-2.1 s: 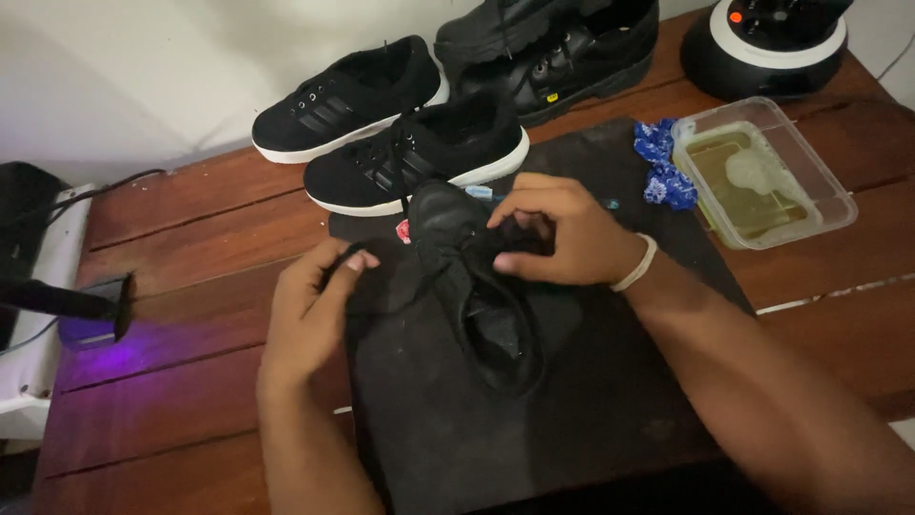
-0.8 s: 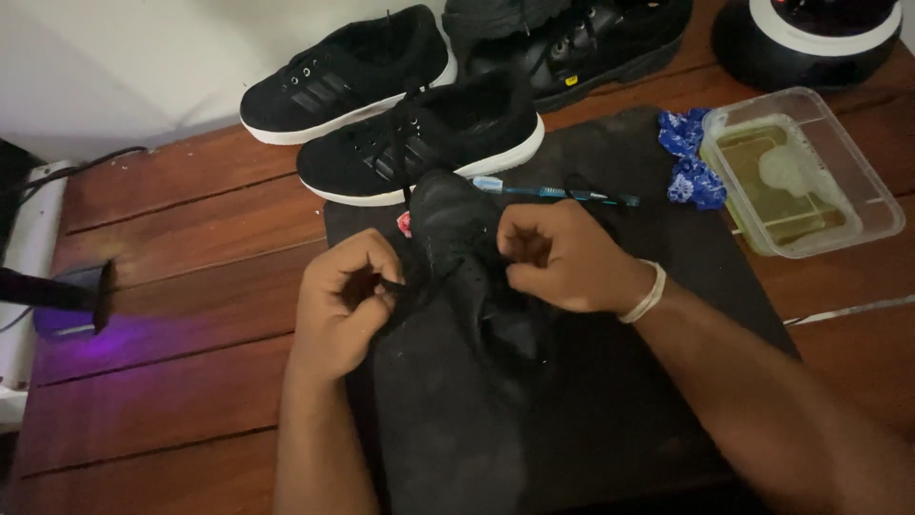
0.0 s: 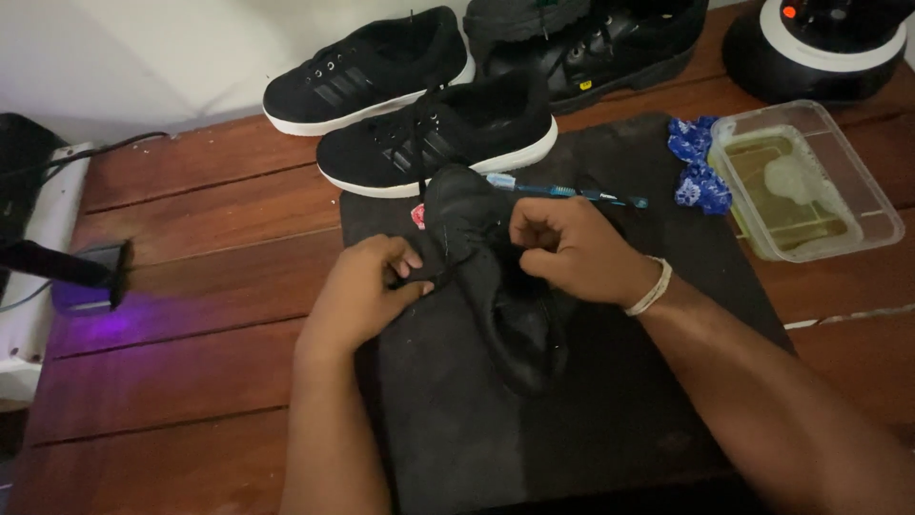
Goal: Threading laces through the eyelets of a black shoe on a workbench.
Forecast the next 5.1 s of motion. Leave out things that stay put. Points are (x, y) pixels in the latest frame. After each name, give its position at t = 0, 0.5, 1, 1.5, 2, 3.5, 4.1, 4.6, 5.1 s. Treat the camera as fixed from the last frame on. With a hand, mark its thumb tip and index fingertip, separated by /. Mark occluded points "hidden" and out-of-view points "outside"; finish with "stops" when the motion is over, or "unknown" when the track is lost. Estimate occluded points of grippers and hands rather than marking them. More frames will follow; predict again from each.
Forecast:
black shoelace: (440, 280) (450, 251) (464, 258) (471, 260) (504, 252) (489, 246) (495, 245) (472, 267) (464, 271)
left hand: (425, 287)/(418, 268) (445, 244)/(453, 239) (484, 253)/(490, 249) (490, 257)/(495, 250) (496, 249)/(498, 248) (463, 275)/(445, 289) (493, 302)/(466, 294) (462, 298)/(451, 306) (457, 291)/(452, 305)
right hand: (529, 256)/(520, 254) (527, 246)/(520, 256) (528, 246)/(518, 253) (529, 245)/(517, 252) (522, 243)/(519, 256) (572, 182)/(561, 163) (509, 235)/(501, 228) (488, 269)/(477, 264) (481, 267)/(469, 268)

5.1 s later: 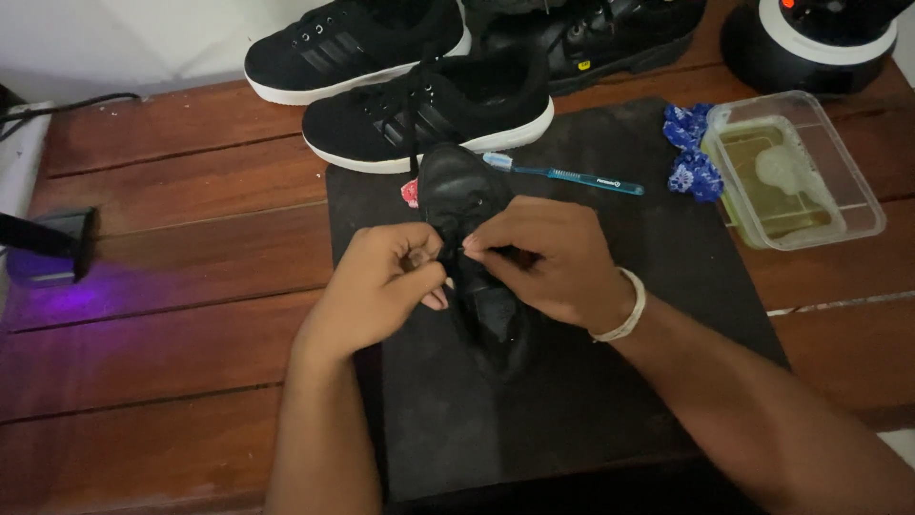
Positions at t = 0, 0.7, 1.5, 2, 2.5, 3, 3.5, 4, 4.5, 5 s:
black leather shoe: (473, 262) (473, 257) (485, 263) (483, 257) (484, 257) (484, 257) (483, 257) (484, 254) (496, 260) (500, 260)
black shoelace: (456, 248) (467, 240) (474, 231) (502, 227) (504, 236) (505, 223) (533, 241) (494, 241) (547, 235) (513, 247)
left hand: (447, 269)/(442, 284) (435, 278)/(439, 283) (479, 277)/(493, 259) (496, 267)/(494, 265) stops
right hand: (473, 244)/(462, 244) (487, 234)/(477, 239) (486, 238)/(482, 242) (537, 222)/(536, 227) (519, 239)/(524, 240) (528, 234)/(520, 212) (595, 236)/(599, 244) (513, 251)/(512, 248) (625, 218)/(643, 220) (535, 241)/(538, 253)

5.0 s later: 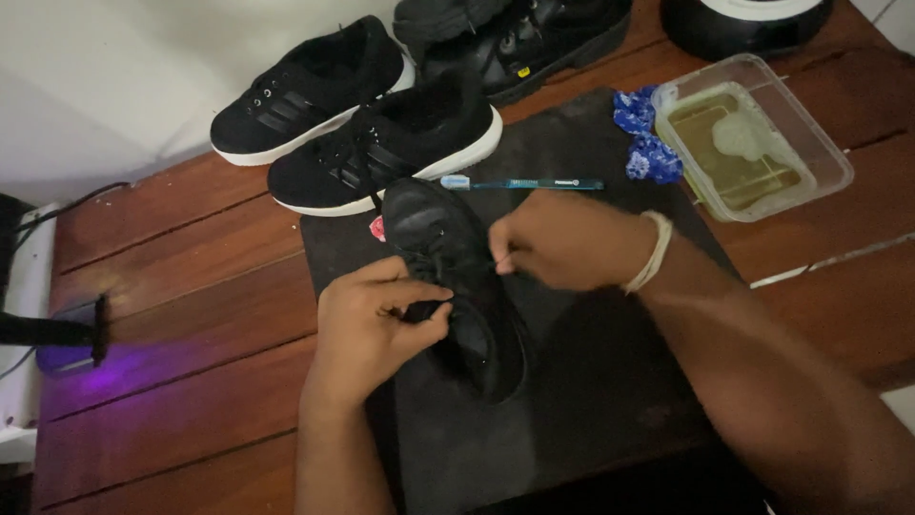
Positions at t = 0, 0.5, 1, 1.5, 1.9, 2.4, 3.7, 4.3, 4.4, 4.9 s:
black leather shoe: (457, 286) (462, 288) (454, 294) (453, 293) (447, 290) (448, 289) (438, 296) (440, 299) (439, 300) (448, 287)
black shoelace: (479, 266) (470, 246) (425, 273) (427, 255) (433, 253) (434, 259) (437, 251) (439, 259) stops
left hand: (449, 295)/(450, 297) (438, 302)/(419, 258) (415, 293)/(427, 278) (428, 284)/(438, 279) (428, 283)/(435, 281) (425, 281)/(435, 279) (415, 275)/(418, 284) (412, 278)/(413, 289) (408, 282)/(412, 294) (424, 280)/(424, 280)
right hand: (498, 257)/(505, 268) (510, 228)/(493, 226) (435, 272)/(427, 234) (435, 260)/(433, 249) (458, 251)/(418, 232) (431, 263)/(427, 261) (431, 260)/(427, 262) (433, 267)/(429, 273) (433, 267)/(428, 272) (439, 260)/(438, 261)

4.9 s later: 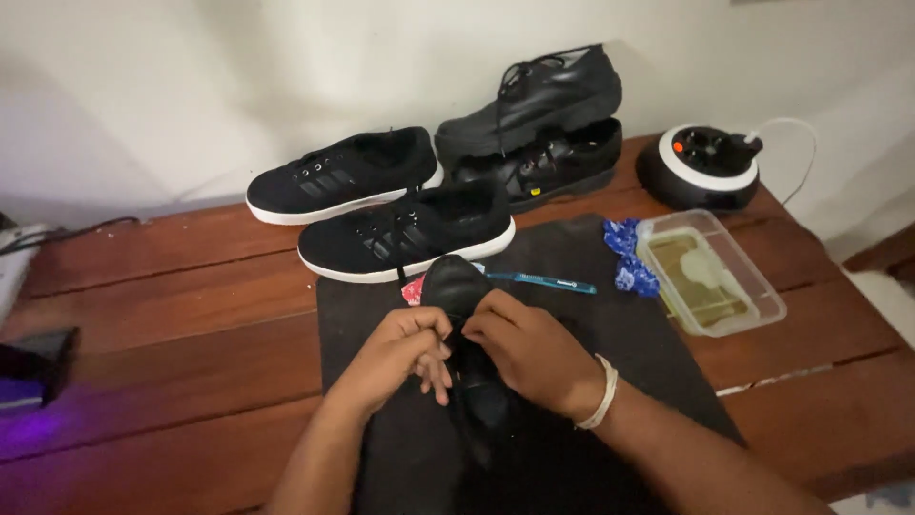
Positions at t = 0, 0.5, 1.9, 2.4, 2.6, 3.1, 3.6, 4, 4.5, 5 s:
black shoelace: (460, 330) (459, 336) (463, 335) (462, 334) (451, 335) (356, 319) (384, 338) (439, 337) (419, 344) (450, 334)
left hand: (449, 348)/(449, 348) (449, 351)/(448, 352) (457, 345)/(459, 339) (453, 347)/(458, 341) (437, 350)/(444, 340) (125, 314)/(135, 293) (223, 306)/(208, 299) (431, 340)/(431, 334) (385, 369)/(382, 366) (371, 367)/(370, 383)
right hand: (471, 331)/(469, 332) (475, 338)/(466, 336) (479, 337)/(471, 336) (479, 338)/(477, 319) (475, 341)/(477, 317) (468, 372)/(465, 311) (475, 377)/(459, 319) (478, 367)/(463, 312) (478, 361)/(481, 320) (519, 343)/(517, 345)

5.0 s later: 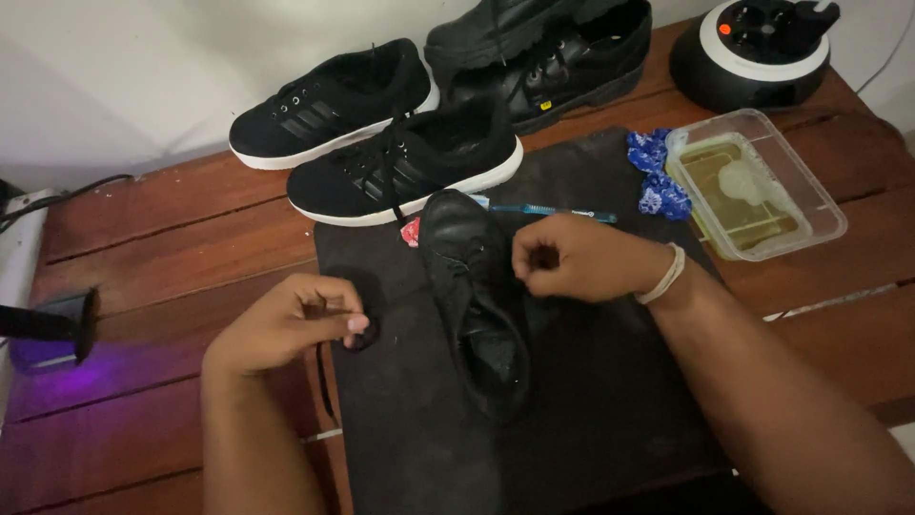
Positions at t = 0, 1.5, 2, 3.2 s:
black shoelace: (446, 279) (525, 213) (519, 208) (449, 283)
left hand: (367, 318)/(368, 334) (440, 281)/(411, 296) (444, 301)/(443, 306) (438, 300)/(455, 296)
right hand: (523, 284)/(521, 285) (605, 236)/(605, 225) (559, 221)/(565, 219) (466, 293)/(464, 255)

